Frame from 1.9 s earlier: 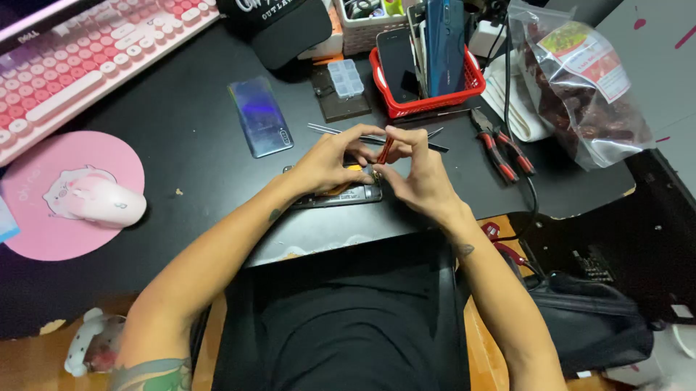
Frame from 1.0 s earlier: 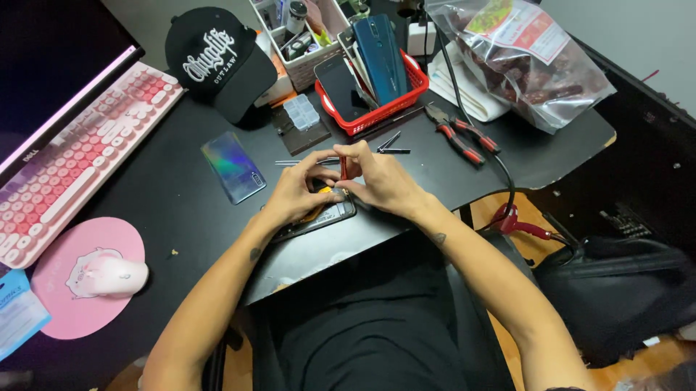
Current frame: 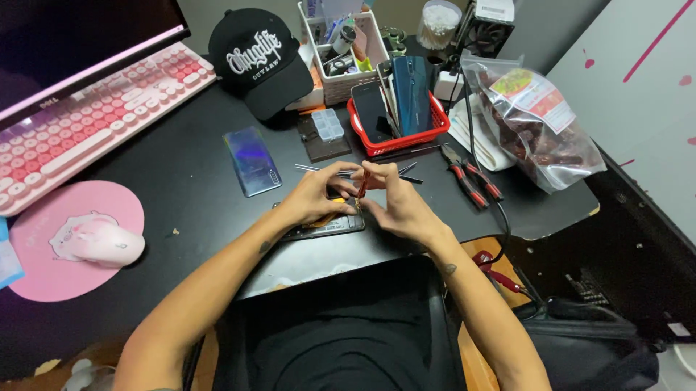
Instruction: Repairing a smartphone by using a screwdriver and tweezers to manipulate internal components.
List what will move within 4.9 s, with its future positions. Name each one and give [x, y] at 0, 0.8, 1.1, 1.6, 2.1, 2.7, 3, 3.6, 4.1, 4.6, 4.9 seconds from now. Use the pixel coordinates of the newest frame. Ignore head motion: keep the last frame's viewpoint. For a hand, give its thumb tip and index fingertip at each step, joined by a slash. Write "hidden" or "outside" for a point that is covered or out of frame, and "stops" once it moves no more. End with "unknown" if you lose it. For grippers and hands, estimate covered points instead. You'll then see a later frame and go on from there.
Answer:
red precision screwdriver: [362, 187] [370, 185] [369, 188] [368, 186] [369, 185] [368, 186] [369, 188] [371, 189] [369, 187] [396, 165] [394, 167]
left hand: [353, 216]/[362, 171] [356, 218]/[367, 169] [355, 218]/[365, 164] [356, 218]/[365, 162] [355, 217]/[361, 194] [356, 217]/[361, 195] [357, 217]/[361, 194] [356, 216]/[362, 194] [356, 218]/[363, 194] [323, 141]/[332, 132] [334, 150]/[346, 125]
right hand: [361, 203]/[364, 167] [367, 201]/[374, 163] [361, 202]/[375, 164] [364, 200]/[368, 166] [363, 199]/[374, 165] [360, 198]/[374, 165] [364, 198]/[378, 165] [361, 200]/[378, 169] [360, 200]/[375, 167] [382, 173]/[421, 137] [380, 176]/[413, 138]

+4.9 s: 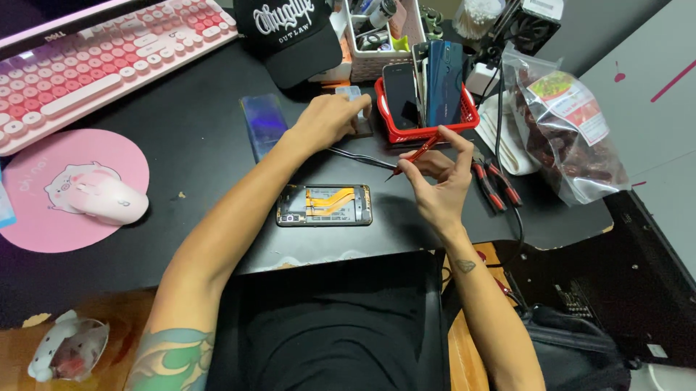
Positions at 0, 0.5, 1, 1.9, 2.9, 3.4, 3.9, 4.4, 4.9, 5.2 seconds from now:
red precision screwdriver: [416, 153] [412, 155] [404, 159] [394, 167] [404, 162] [404, 165] [404, 166] [395, 172] [381, 170] [374, 169]
left hand: [350, 129]/[365, 105] [354, 122]/[360, 110] [350, 183]/[361, 176] [364, 207]/[362, 173] [365, 201]/[361, 180] [366, 205]/[356, 174] [368, 205]/[354, 175] [369, 205]/[355, 176] [365, 200]/[355, 174] [361, 199]/[357, 174]
right hand: [400, 161]/[441, 124] [398, 161]/[438, 125] [387, 167]/[428, 131] [378, 177]/[416, 143] [388, 170]/[429, 137] [386, 173]/[431, 140] [386, 174]/[431, 142] [380, 180]/[418, 150] [373, 181]/[398, 150] [369, 181]/[384, 146]

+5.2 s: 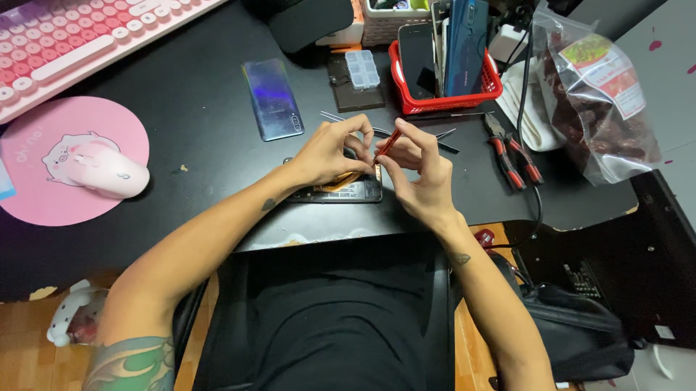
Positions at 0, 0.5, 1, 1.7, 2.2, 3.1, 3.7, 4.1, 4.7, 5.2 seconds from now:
red precision screwdriver: [388, 143] [387, 145] [386, 149] [383, 153] [383, 149] [382, 153] [381, 156] [385, 154] [385, 151] [379, 150]
left hand: [373, 176]/[369, 149] [357, 175]/[371, 142] [359, 182]/[370, 145] [368, 193]/[375, 143] [370, 193]/[377, 140] [369, 194]/[377, 142] [369, 194]/[376, 143] [368, 195]/[376, 144] [369, 194]/[381, 140] [367, 195]/[382, 139]
right hand: [382, 156]/[401, 118] [382, 158]/[399, 121] [379, 162]/[398, 127] [374, 164]/[395, 130] [371, 167]/[391, 123] [376, 172]/[386, 133] [367, 169]/[385, 137] [369, 169]/[393, 134] [376, 173]/[391, 128] [369, 171]/[379, 125]

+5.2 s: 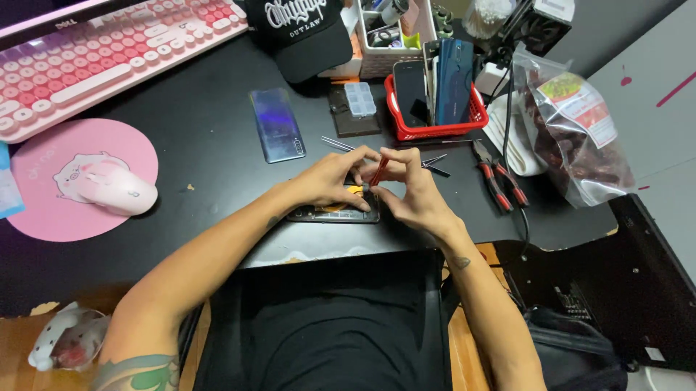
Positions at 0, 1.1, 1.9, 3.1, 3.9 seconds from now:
red precision screwdriver: [378, 172] [381, 173] [414, 151] stops
left hand: [366, 214]/[381, 162] [368, 211]/[367, 186] [355, 115]/[372, 99] [361, 118]/[371, 104] [352, 117]/[359, 107]
right hand: [369, 191]/[378, 149] [372, 187]/[387, 151] [399, 162]/[437, 126] stops

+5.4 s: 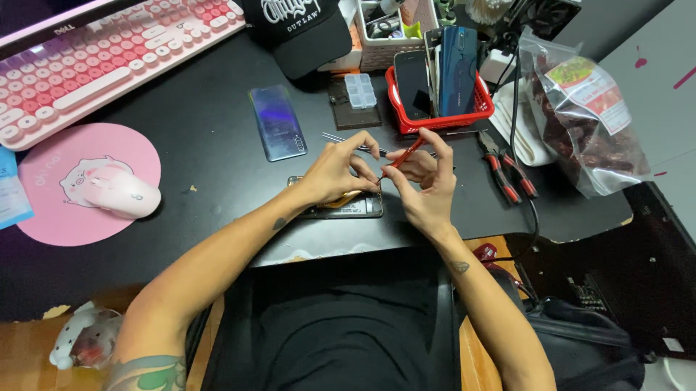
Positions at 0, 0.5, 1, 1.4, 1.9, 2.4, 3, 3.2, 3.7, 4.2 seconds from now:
red precision screwdriver: [405, 155] [400, 156] [394, 150] [394, 148] [395, 152] [390, 155] [387, 159] [388, 156] [382, 160] [389, 156]
left hand: [374, 194]/[379, 160] [375, 193]/[382, 161] [375, 176]/[374, 145] [375, 178]/[370, 146] [364, 178]/[374, 146] [365, 179]/[372, 144] [371, 194]/[381, 152] [372, 193]/[382, 151] [375, 196]/[383, 153] [374, 200]/[386, 155]
right hand: [386, 168]/[426, 127] [386, 168]/[416, 128] [388, 160]/[411, 125] [387, 157]/[408, 124] [389, 160]/[406, 127] [386, 160]/[399, 127] [377, 167]/[388, 141] [375, 163]/[390, 128] [370, 170]/[379, 132] [381, 168]/[392, 130]

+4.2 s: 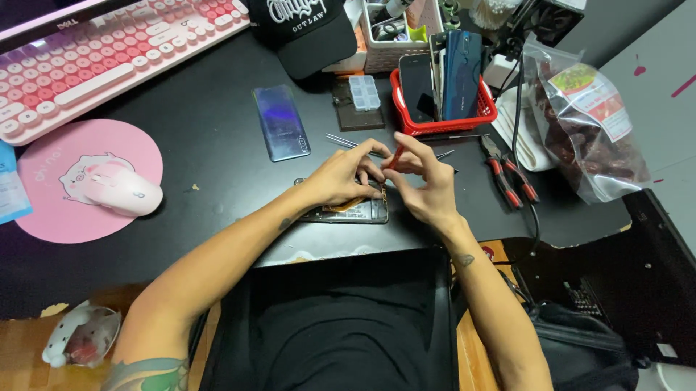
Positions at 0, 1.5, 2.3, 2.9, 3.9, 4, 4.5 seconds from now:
right hand: [386, 170]/[398, 133] [378, 174]/[402, 138] [385, 173]/[412, 138] [382, 174]/[399, 129] [397, 165]/[404, 130] [390, 166]/[400, 134] [385, 167]/[399, 138]

